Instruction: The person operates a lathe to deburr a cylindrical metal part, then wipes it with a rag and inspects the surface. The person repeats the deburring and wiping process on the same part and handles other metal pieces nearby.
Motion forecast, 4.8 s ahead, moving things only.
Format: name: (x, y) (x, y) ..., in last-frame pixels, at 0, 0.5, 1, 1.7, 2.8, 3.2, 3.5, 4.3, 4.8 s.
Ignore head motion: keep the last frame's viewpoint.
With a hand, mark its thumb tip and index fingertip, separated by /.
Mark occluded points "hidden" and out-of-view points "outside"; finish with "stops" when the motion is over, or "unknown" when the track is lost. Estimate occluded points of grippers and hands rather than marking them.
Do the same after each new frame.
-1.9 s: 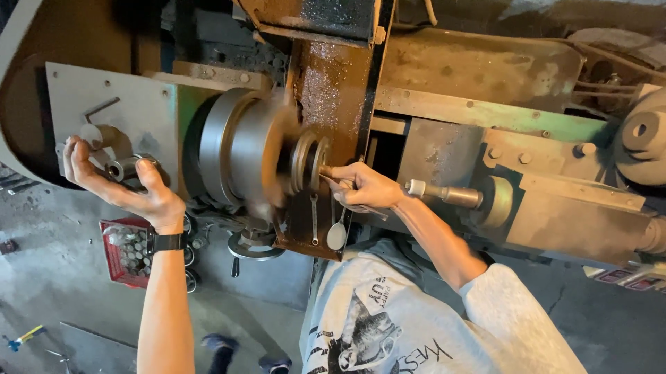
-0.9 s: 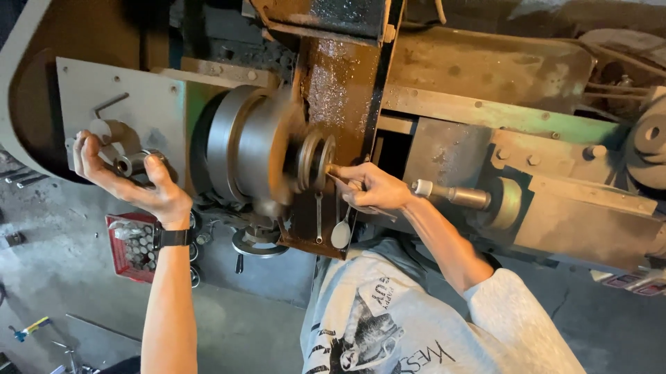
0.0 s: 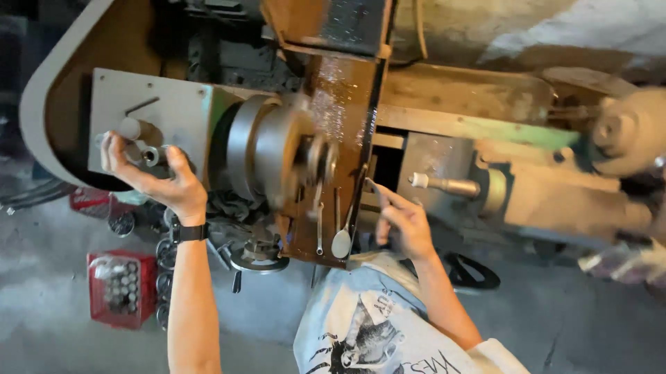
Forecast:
steel connecting rod: (329, 161) (329, 161) (329, 161) (329, 161) (329, 161) (329, 161) (329, 161) (329, 161) (321, 147)
small steel wrench: (319, 229) (319, 229) (319, 229) (319, 229) (317, 239) (339, 256) (354, 241) (335, 192) (337, 162)
left hand: (165, 146)/(117, 138) (157, 131)/(125, 144) unknown
right hand: (383, 211)/(376, 184) (465, 271)/(461, 251) (603, 278)/(598, 275) (540, 263)/(534, 260) (319, 242)/(320, 245) (331, 263)/(333, 265) (348, 246)/(347, 234) (330, 211)/(335, 183) (345, 179)/(344, 164)

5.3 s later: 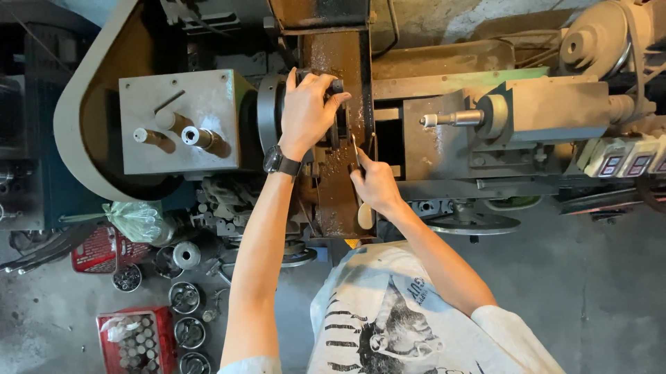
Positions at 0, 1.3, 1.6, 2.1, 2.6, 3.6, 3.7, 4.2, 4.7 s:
steel connecting rod: (337, 109) (338, 110) (340, 109) (339, 109) (340, 109) (341, 111) (340, 110) (341, 112) (320, 127)
small steel wrench: (356, 156) (354, 116) (357, 115) (352, 125) (355, 129) (360, 147) (355, 148) (358, 171) (343, 205)
left hand: (349, 94)/(337, 84) (349, 97)/(337, 86) (348, 95)/(337, 89) (348, 96)/(337, 87) (349, 98)/(336, 90) (351, 99)/(338, 87) (351, 99)/(338, 86) (352, 98)/(339, 86) (331, 131)/(318, 118)
right hand: (357, 171)/(351, 147) (357, 132)/(356, 131) (367, 134)/(360, 138) (357, 144)/(354, 112) (358, 150)/(356, 120) (370, 165)/(359, 139) (366, 168)/(352, 142) (357, 181)/(357, 165) (353, 201)/(355, 196)

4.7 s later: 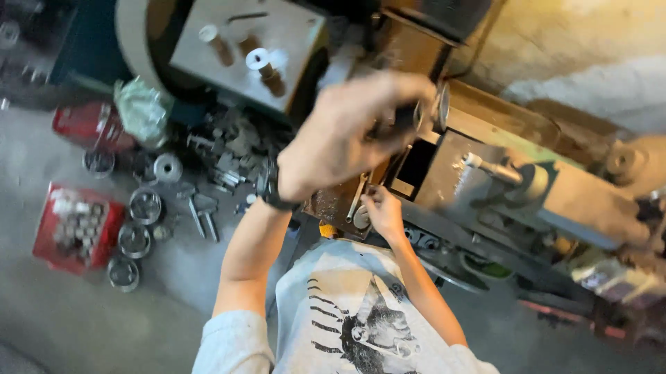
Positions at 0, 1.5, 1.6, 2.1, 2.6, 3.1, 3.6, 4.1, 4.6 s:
steel connecting rod: (414, 114) outside outside outside outside outside outside outside outside
dark olive rag: (237, 137) outside outside outside outside outside outside outside outside
left hand: (421, 122)/(423, 105) outside outside outside outside outside outside outside outside
right hand: (362, 196)/(365, 193) outside outside outside outside outside outside outside outside

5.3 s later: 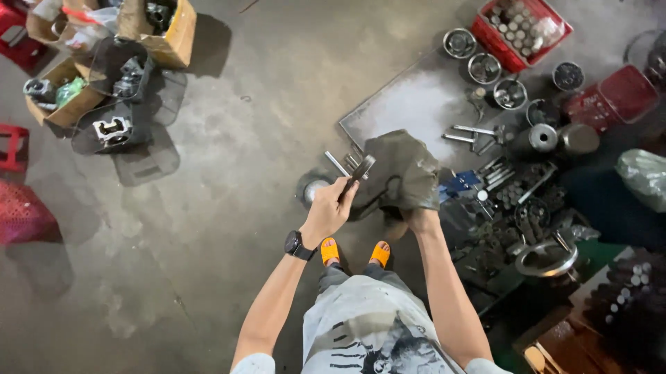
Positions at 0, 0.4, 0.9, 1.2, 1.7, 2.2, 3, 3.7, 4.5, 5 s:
steel connecting rod: (357, 176) (387, 203) (390, 188) (393, 192) (413, 195) (402, 186) (400, 209) (382, 205) (370, 209) (367, 212)
dark olive rag: (401, 171) (419, 183) (377, 225) (408, 187) (398, 220) (430, 177) (417, 177) (419, 186) (409, 187) (358, 231)
left hand: (354, 188)/(355, 186) (381, 212)/(378, 206) (391, 186)/(392, 181) (394, 199)/(367, 212) (406, 181)/(408, 181) (391, 202)/(392, 198) (401, 220)/(396, 234) (383, 216)/(386, 214) (366, 220)/(367, 210) (362, 213)/(366, 192)
right hand: (409, 181)/(411, 180) (403, 183)/(406, 183) (406, 190)/(407, 191) (400, 189)/(400, 191) (406, 195)/(411, 202) (402, 180)/(411, 176) (412, 174)/(415, 169) (405, 195)/(413, 184) (382, 202)/(397, 209) (367, 231)/(375, 206)

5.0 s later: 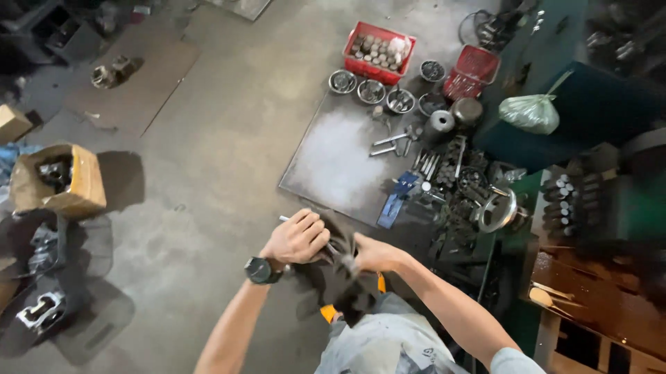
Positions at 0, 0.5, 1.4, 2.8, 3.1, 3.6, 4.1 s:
steel connecting rod: (335, 251) (329, 253) hidden (553, 185) (575, 194) (578, 181) (581, 184)
dark olive rag: (338, 272) (354, 209) (364, 254) (607, 201) (607, 201) (596, 201) (598, 197)
steel cylindrical pin: outside outside outside outside outside outside (663, 191)
left hand: (331, 254)/(325, 235) (335, 264)/(339, 273) (350, 242)/(352, 238) (565, 192)/(567, 192) (584, 205)/(570, 199) (598, 189)/(598, 197) (600, 200)/(597, 198)
right hand: (345, 267)/(341, 242) (347, 235)/(346, 220) (408, 256)/(417, 230) outside outside (645, 226)/(631, 227) (614, 204)/(618, 208)

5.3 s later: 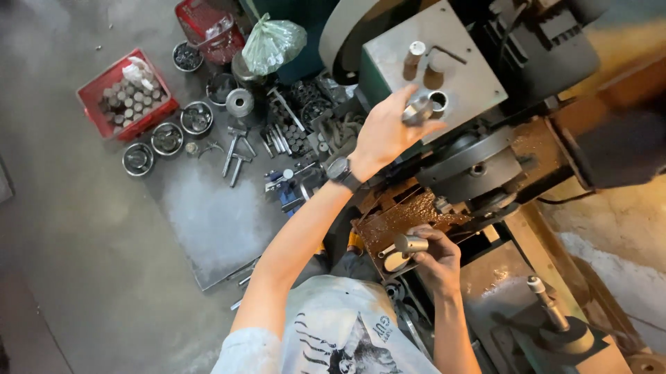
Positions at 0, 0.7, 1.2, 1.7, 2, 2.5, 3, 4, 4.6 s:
steel connecting rod: (416, 110) (311, 237) (233, 344) outside outside (220, 364) (226, 364) (244, 367) (252, 362)
steel cylindrical pin: (412, 244) (375, 240) (226, 356) outside outside outside outside outside outside
needle roller bearing: (437, 103) (348, 231) (261, 326) (231, 370) (223, 367) (226, 348) (232, 349) (247, 353) (246, 352)
left hand: (439, 125)/(414, 86) (349, 240)/(349, 218) (269, 340)/(251, 308) outside/(193, 373) outside/(203, 364) (216, 365)/(207, 345) (223, 365)/(219, 342) (244, 366)/(237, 344) (241, 354)/(258, 372)
right hand: (411, 255)/(415, 235) (383, 249)/(391, 229) (272, 331)/(271, 310) outside/(235, 355) (231, 373)/(226, 355) (237, 352)/(229, 336) (239, 353)/(232, 339) (251, 360)/(245, 345) outside/(231, 347)

